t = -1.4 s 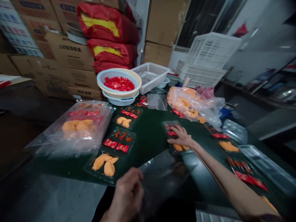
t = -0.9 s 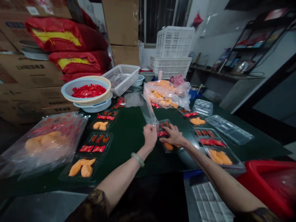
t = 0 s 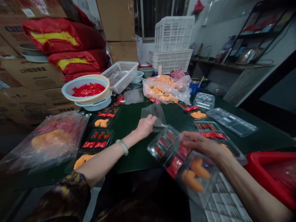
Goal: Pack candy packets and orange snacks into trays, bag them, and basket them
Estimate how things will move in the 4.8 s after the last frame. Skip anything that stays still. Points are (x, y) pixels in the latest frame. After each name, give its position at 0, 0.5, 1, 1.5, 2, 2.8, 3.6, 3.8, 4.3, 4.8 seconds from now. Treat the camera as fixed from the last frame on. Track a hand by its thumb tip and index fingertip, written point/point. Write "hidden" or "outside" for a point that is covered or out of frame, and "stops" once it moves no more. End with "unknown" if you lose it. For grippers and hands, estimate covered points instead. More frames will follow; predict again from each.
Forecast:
clear tray of orange snacks and red candy packets: (183, 163) (178, 186) (181, 191) (181, 185) (176, 179) (171, 170) (168, 173) (164, 173) (166, 178) (164, 178)
clear plastic bag: (154, 115) (160, 127) (162, 127) (163, 127) (164, 127) (171, 130) (170, 130) (167, 131) (163, 131) (159, 132)
left hand: (150, 125)/(154, 124) (157, 133)/(156, 136) (163, 137)/(161, 138) (164, 142)/(163, 143) (159, 143)/(161, 145) (155, 138)/(153, 140) (151, 140)/(153, 141) (147, 139)/(151, 140) (146, 140)/(148, 140) (142, 141)/(147, 140)
right hand: (181, 144)/(180, 142) (178, 162)/(171, 151) (180, 165)/(175, 153) (181, 163)/(178, 148) (179, 159)/(176, 145) (176, 154)/(181, 149) (174, 155)/(179, 151) (173, 156)/(177, 152) (174, 159)/(175, 150) (173, 160)/(173, 152)

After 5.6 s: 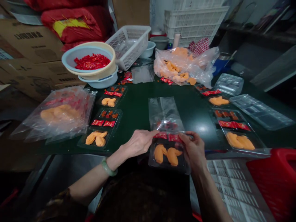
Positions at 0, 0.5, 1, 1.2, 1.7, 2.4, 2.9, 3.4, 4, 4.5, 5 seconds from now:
clear tray of orange snacks and red candy packets: (168, 145) (166, 126) (174, 124) (173, 121) (174, 121) (169, 110) (167, 111) (160, 111) (146, 104) (59, 97) (45, 108)
clear plastic bag: (165, 116) (168, 111) (176, 113) (174, 113) (175, 114) (169, 112) (167, 112) (160, 113) (149, 107) (63, 101) (48, 113)
stack of bagged snack trays: (58, 114) (58, 114) (58, 114) (58, 114) (58, 114) (58, 114) (58, 114) (58, 114) (58, 114) (58, 114) (68, 118)
left hand: (151, 138)/(158, 132) (167, 152)/(169, 129) (167, 141)/(172, 122) (156, 128)/(164, 120) (159, 125)/(162, 122) (155, 132)/(154, 135) (150, 125)/(152, 125) (148, 115)/(142, 115) (145, 107)/(142, 109) (53, 101)/(57, 103) (32, 100)/(36, 106)
right hand: (180, 132)/(186, 132) (176, 127)/(179, 131) (174, 141)/(177, 129) (170, 139)/(172, 132) (171, 139)/(173, 128) (170, 125)/(171, 127) (163, 124)/(162, 123) (160, 122)/(155, 124) (179, 124)/(178, 125) (86, 118)/(95, 108) (51, 113)/(67, 107)

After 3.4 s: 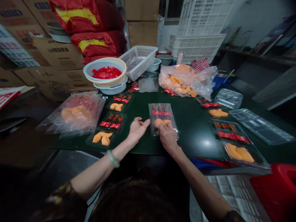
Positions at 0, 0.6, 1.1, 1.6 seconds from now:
clear tray of orange snacks and red candy packets: (162, 118) (151, 110) (85, 99) (69, 107)
clear plastic bag: (163, 120) (153, 113) (87, 102) (70, 111)
stack of bagged snack trays: (76, 113) (76, 113) (76, 113) (82, 117)
left hand: (151, 121)/(146, 121) (150, 113)/(147, 115) (80, 102)/(82, 103) (60, 100)/(61, 105)
right hand: (162, 128)/(158, 130) (179, 131)/(178, 132) (103, 116)/(110, 109) (74, 111)/(86, 108)

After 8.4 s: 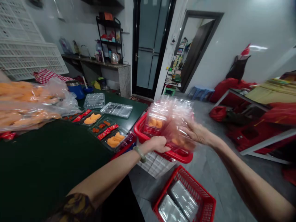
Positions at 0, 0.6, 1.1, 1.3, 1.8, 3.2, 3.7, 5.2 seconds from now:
stack of bagged snack trays: (180, 128) (187, 131) (191, 133) (190, 131) (189, 132) (191, 134) (187, 128) (189, 132)
left hand: (169, 149)/(163, 143) (168, 143)/(168, 131) (183, 117)/(182, 117) (182, 115)/(181, 119) (185, 111)/(183, 111) (181, 121)/(180, 123) (183, 122)/(180, 121) (182, 130)/(180, 132)
right hand: (183, 125)/(181, 116) (198, 109)/(195, 104) (189, 111)/(188, 112) (197, 96)/(197, 96) (190, 112)/(189, 114) (186, 114)/(188, 114) (183, 135)/(182, 131) (200, 148)/(199, 151)

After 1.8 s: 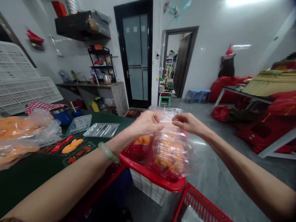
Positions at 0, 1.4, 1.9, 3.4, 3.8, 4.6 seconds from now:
stack of bagged snack trays: (170, 151) (168, 155) (165, 146) (169, 152) (167, 151) (172, 147)
left hand: (161, 126)/(159, 126) (158, 139)/(156, 142) (160, 139)/(157, 138) (156, 153)/(154, 155) (161, 153)/(155, 148) (160, 155)/(158, 155)
right hand: (172, 125)/(172, 126) (164, 128)/(164, 129) (163, 156)/(163, 150) (186, 172)/(186, 176) (174, 163)/(173, 167) (166, 162)/(164, 155)

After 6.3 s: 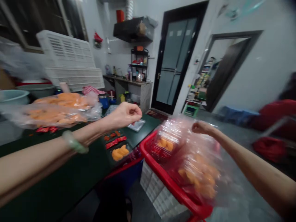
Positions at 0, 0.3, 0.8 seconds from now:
left hand: (142, 118)/(143, 119) (37, 175)/(40, 176) unknown

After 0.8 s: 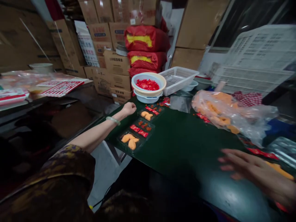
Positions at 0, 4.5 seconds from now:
left hand: (135, 109)/(136, 109) (124, 133)/(123, 129)

